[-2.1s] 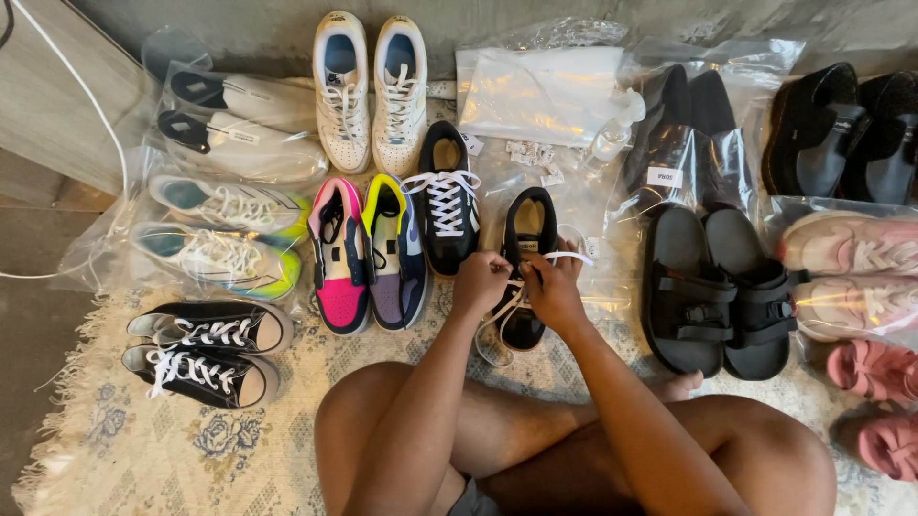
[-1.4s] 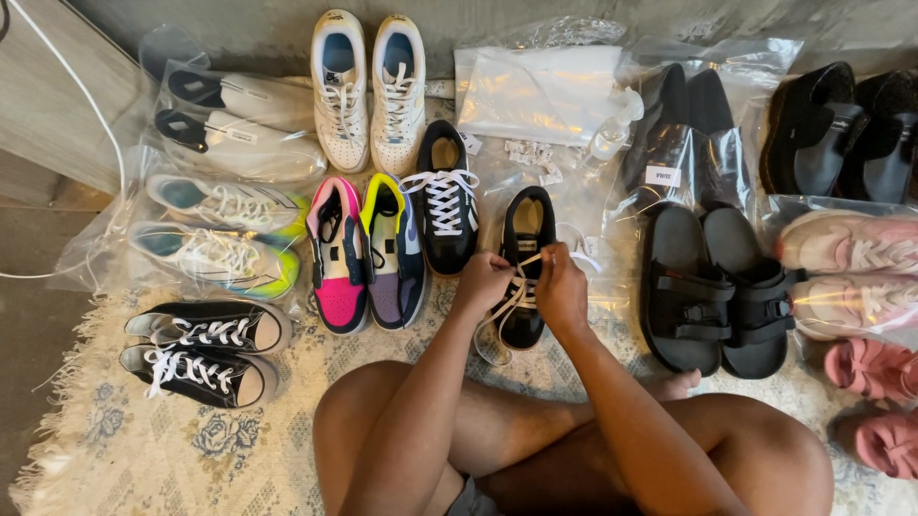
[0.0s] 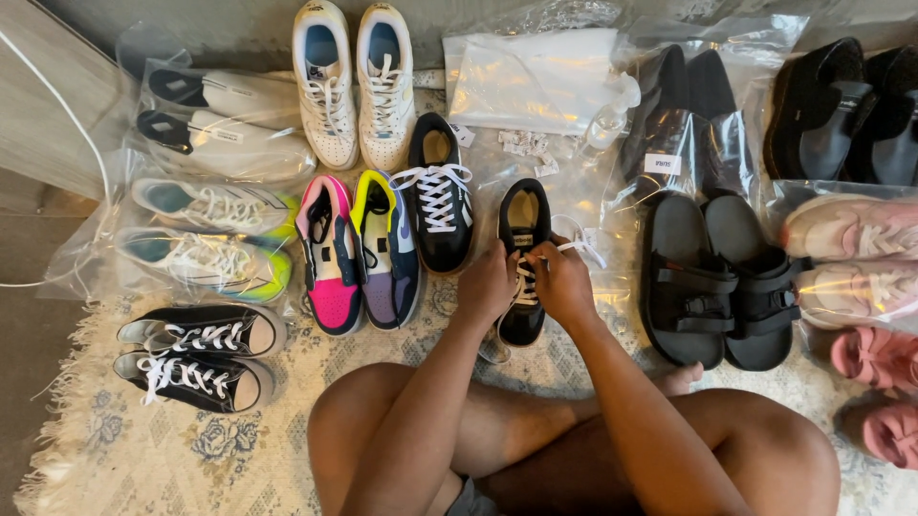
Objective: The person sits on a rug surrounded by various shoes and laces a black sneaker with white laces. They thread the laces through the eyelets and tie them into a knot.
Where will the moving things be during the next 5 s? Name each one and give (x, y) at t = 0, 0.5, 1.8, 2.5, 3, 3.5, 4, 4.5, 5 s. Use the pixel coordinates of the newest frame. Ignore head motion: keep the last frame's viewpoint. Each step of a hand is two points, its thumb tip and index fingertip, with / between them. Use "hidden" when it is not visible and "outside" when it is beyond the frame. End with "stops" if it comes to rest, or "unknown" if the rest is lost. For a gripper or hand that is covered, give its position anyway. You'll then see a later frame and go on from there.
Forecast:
black sneaker with white stripes: (524, 262) (523, 262) (521, 270) (519, 280) (517, 280) (510, 275) (513, 276) (519, 270) (525, 274)
white shoelace: (525, 272) (524, 272) (519, 283) (524, 303) (523, 306) (516, 299) (522, 302) (525, 296) (538, 318)
left hand: (517, 250)/(506, 261) (516, 252)/(507, 261) (512, 319)/(506, 306) (524, 338)/(533, 333) (533, 343)/(532, 333) (527, 332)/(535, 334) (535, 380)/(536, 383) (530, 297)/(540, 316) (536, 304)/(551, 323)
right hand: (530, 254)/(531, 258) (536, 255)/(534, 253) (521, 295)/(528, 299) (542, 330)/(536, 322) (528, 335)/(524, 330) (528, 314)/(534, 313) (512, 281)/(514, 289) (535, 314)/(526, 326) (560, 313)/(552, 324)

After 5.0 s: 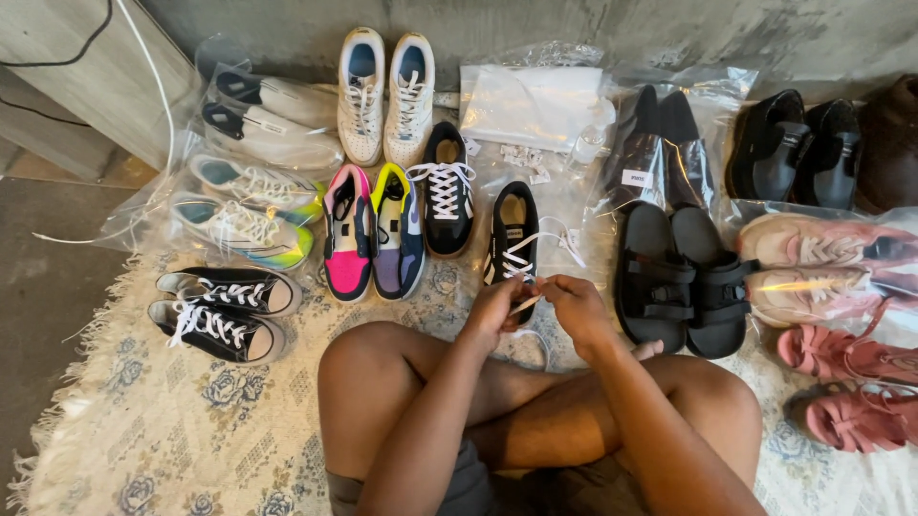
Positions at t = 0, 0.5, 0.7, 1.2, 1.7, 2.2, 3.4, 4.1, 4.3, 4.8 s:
white shoelace: (522, 287) (534, 267) (535, 266) (527, 264) (529, 264) (532, 278) (524, 282) (515, 266) (517, 273) (520, 272)
left hand: (521, 275)/(534, 294) (541, 286)/(542, 294) (544, 286)/(541, 295) (538, 284)/(539, 286) (542, 289)/(543, 281) (519, 310)/(516, 330) (522, 349)/(519, 362) (533, 314)/(529, 333) (526, 306)/(526, 328) (524, 304)/(525, 326)
right hand: (540, 281)/(534, 290) (557, 266)/(547, 283) (555, 257)/(546, 274) (533, 270)/(529, 287) (536, 270)/(533, 288) (571, 248)/(576, 263) (547, 268)/(547, 256) (549, 287)/(546, 270) (548, 324)/(547, 296) (538, 302)/(524, 305)

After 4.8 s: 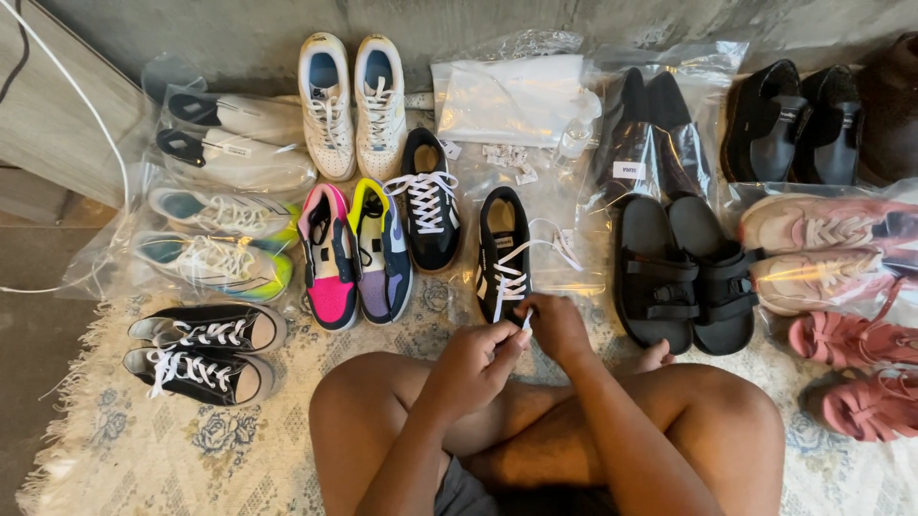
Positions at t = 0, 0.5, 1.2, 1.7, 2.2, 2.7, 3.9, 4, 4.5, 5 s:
white shoelace: (514, 291) (517, 289) (523, 281) (525, 278) (529, 268) (525, 269) (521, 267) (520, 269) (513, 271) (508, 272)
left hand: (520, 338)/(523, 361) (547, 360)/(513, 378) (561, 353)/(558, 353) (513, 278)/(518, 280) (515, 265)/(524, 261) (512, 256)/(520, 265) (506, 261)/(503, 268) (503, 261)/(500, 264) (491, 261)/(491, 269) (477, 259)/(480, 266)
right hand: (536, 313)/(521, 318) (551, 278)/(535, 275) (533, 254)/(535, 261) (524, 258)/(528, 264) (520, 257)/(531, 260) (522, 267)/(532, 258) (528, 269)/(533, 263) stops

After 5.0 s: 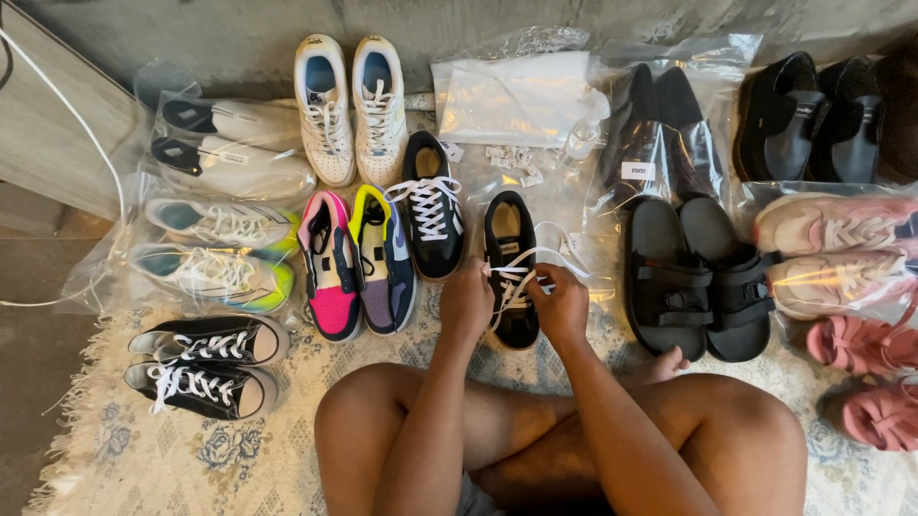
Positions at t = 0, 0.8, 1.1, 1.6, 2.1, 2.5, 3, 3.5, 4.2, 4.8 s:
left hand: (482, 267)/(485, 274) (507, 262)/(510, 251) (522, 275)/(529, 256) (523, 259)/(522, 262) (518, 257)/(520, 256) (506, 246)/(509, 242) (511, 240)/(506, 237) (530, 268)/(530, 265) (518, 263)/(523, 273) (503, 251)/(509, 259)
right hand: (534, 279)/(537, 267) (524, 266)/(522, 264) (528, 257)/(530, 258) (528, 270)/(527, 268) (525, 267)/(528, 263) (526, 266)/(528, 263) (527, 267)/(527, 264) (527, 262)/(532, 264) (541, 266)/(524, 257) (533, 268)/(525, 258)

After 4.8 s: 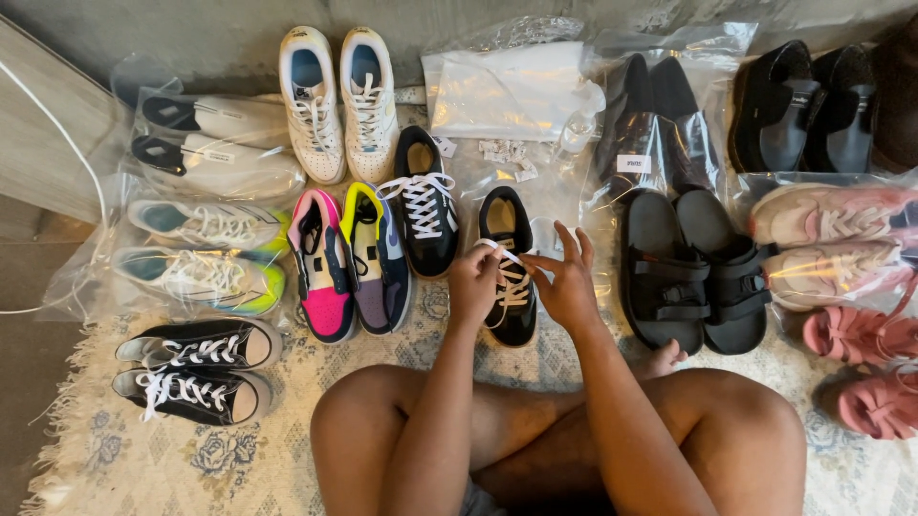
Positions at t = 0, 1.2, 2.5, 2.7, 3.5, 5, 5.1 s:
left hand: (499, 250)/(506, 257) (524, 262)/(526, 265) (511, 267)/(517, 254) (523, 266)/(528, 259) (508, 246)/(506, 252) (513, 255)/(516, 258) (514, 260)/(515, 256)

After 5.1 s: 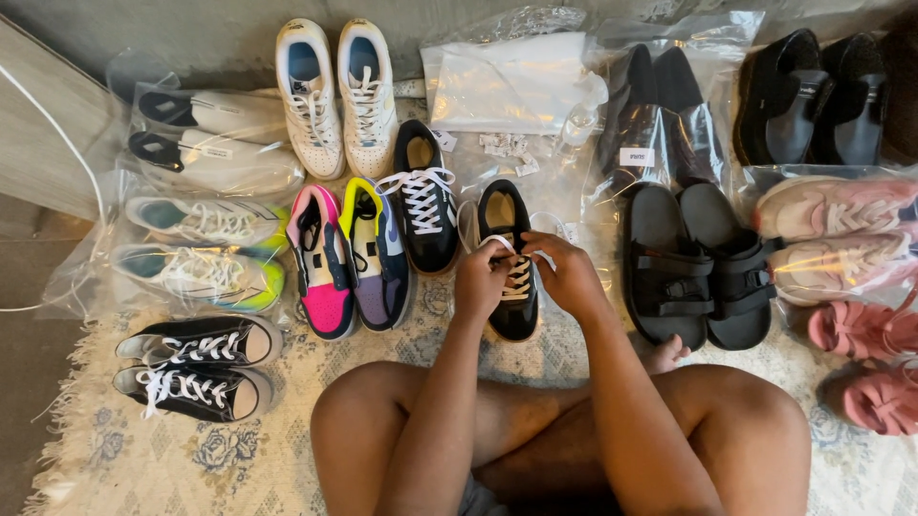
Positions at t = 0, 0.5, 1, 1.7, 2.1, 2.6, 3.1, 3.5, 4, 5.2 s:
left hand: (514, 258)/(515, 253) (519, 258)/(511, 251) (495, 250)/(499, 243) (481, 232)/(469, 225) (437, 223)/(462, 225) (487, 248)/(470, 239) (471, 230)/(466, 234) (465, 232)/(461, 239) (468, 230)/(462, 237) (506, 255)/(498, 256)
right hand: (536, 257)/(524, 253) (537, 274)/(539, 265) (525, 279)/(532, 261) (522, 273)/(529, 262) (524, 274)/(531, 264) (524, 274)/(531, 265) (528, 272)/(532, 264) (529, 273)/(532, 265) (528, 273)/(532, 265) (526, 284)/(522, 273)

